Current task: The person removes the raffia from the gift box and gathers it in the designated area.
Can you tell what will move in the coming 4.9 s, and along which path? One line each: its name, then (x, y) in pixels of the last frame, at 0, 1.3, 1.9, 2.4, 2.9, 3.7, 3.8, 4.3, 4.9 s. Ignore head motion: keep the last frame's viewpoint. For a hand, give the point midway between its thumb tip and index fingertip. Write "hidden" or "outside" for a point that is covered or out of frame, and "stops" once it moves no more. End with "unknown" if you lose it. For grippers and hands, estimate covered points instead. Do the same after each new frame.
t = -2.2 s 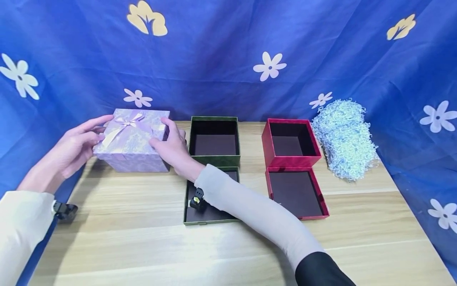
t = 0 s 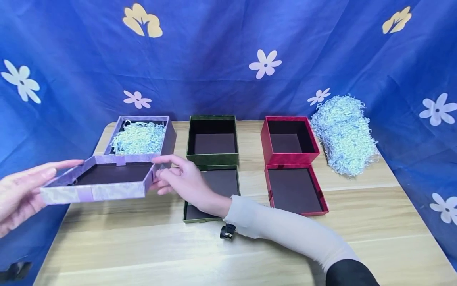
lilac gift box lid with ribbon bow: (102, 180) (129, 197) stops
bunch of light blue raffia: (139, 138) (139, 138) (139, 138) (139, 138) (125, 140) (127, 142) (127, 142) (123, 139) (126, 135)
left hand: (54, 168) (86, 193) (78, 161) (95, 148) (106, 143) (116, 142) (117, 143) (115, 148) (118, 158)
right hand: (140, 169) (138, 200) (136, 156) (121, 130) (109, 134) (115, 143) (116, 142) (109, 139) (108, 116)

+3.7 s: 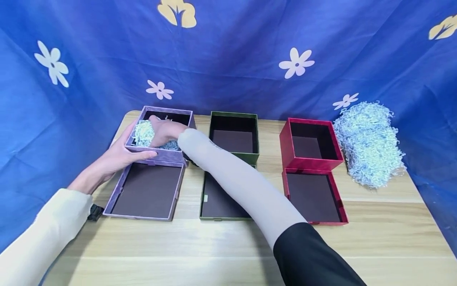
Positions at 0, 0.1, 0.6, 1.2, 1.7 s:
bunch of light blue raffia: (146, 133) (146, 133) (143, 131) (147, 127) (157, 109)
left hand: (136, 133) (136, 134) (134, 139) (137, 149) (126, 135)
right hand: (134, 134) (135, 133) (129, 129) (131, 107) (146, 82)

